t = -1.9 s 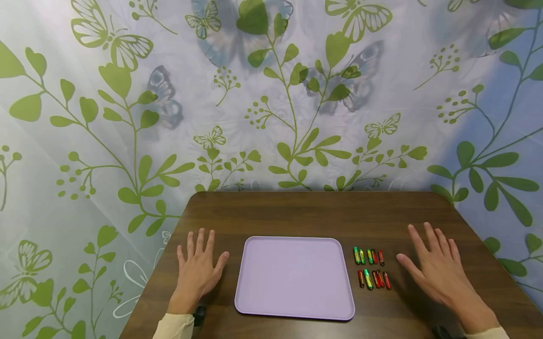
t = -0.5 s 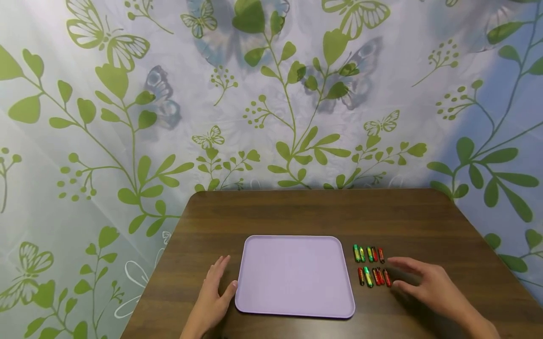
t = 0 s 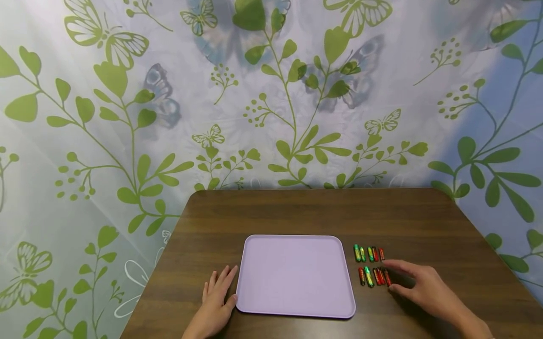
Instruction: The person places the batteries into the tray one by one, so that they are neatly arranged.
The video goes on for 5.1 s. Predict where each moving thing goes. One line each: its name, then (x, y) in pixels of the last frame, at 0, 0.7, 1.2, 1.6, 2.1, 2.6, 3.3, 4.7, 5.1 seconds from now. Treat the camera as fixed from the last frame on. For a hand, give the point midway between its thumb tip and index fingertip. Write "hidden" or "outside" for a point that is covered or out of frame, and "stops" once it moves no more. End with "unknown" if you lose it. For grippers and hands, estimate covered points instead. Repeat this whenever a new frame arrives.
red and black battery: (388, 278) (366, 259) (311, 247) (280, 250) (254, 263) (246, 269) stops
right hand: (389, 278) (368, 261) (313, 249) (281, 252) (255, 264) (245, 270) (251, 265) (352, 263) (378, 270)

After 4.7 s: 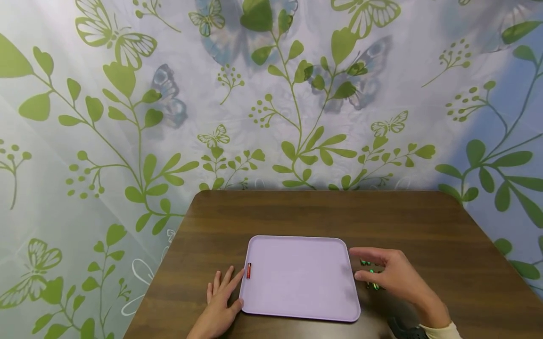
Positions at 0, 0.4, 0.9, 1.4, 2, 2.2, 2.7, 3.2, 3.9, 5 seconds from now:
red and black battery: (386, 280) (386, 280) (386, 280) (386, 280) (387, 277) (380, 272) (345, 257) (309, 244) (270, 251) (252, 269)
right hand: (357, 265) (383, 273) (389, 280) (388, 280) (388, 278) (381, 272) (348, 258) (312, 246) (273, 253) (251, 271)

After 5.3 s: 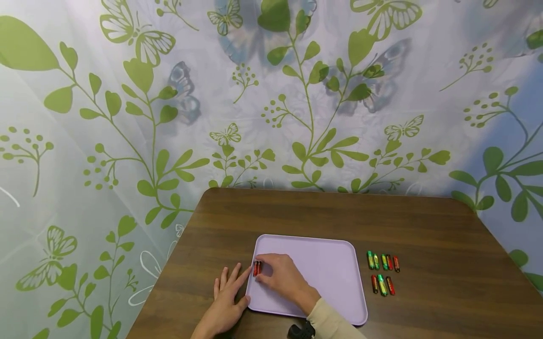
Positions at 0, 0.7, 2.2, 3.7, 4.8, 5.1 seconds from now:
red and black battery: (390, 285) (390, 285) (390, 285) (362, 266) (292, 252) (278, 259)
right hand: (260, 269) (298, 258) (386, 279) (364, 267) (292, 254) (279, 260)

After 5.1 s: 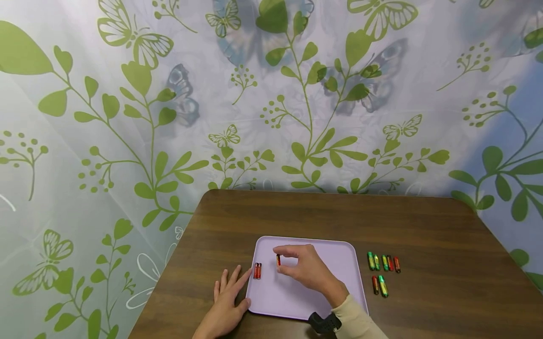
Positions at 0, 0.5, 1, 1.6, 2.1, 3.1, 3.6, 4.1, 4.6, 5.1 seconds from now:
red and black battery: (278, 260) (268, 267) (263, 269) stops
right hand: (280, 261) (268, 269) (263, 271) (271, 266) (306, 255) (362, 263) (382, 278) (385, 287) (384, 289) (377, 281)

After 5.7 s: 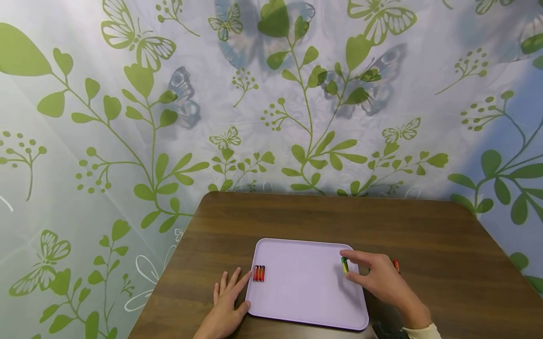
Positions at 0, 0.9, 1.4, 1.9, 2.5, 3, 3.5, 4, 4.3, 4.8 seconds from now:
green and yellow battery: (345, 266) (300, 254) (279, 266) (271, 271) stops
right hand: (348, 266) (301, 256) (281, 267) (272, 273) (278, 270) (316, 262) (348, 262) (371, 272) (380, 277) (379, 284)

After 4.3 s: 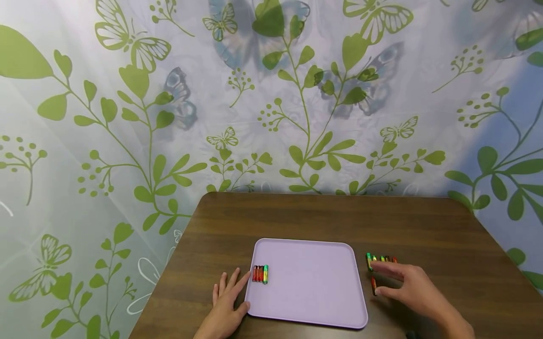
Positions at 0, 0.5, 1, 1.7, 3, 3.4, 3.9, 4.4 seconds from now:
red and black battery: (373, 285) (373, 285) (373, 283) (349, 268) (275, 269) (270, 273) stops
right hand: (377, 281) (376, 287) (375, 286) (353, 268) (277, 270) (271, 275) (270, 274) (275, 272)

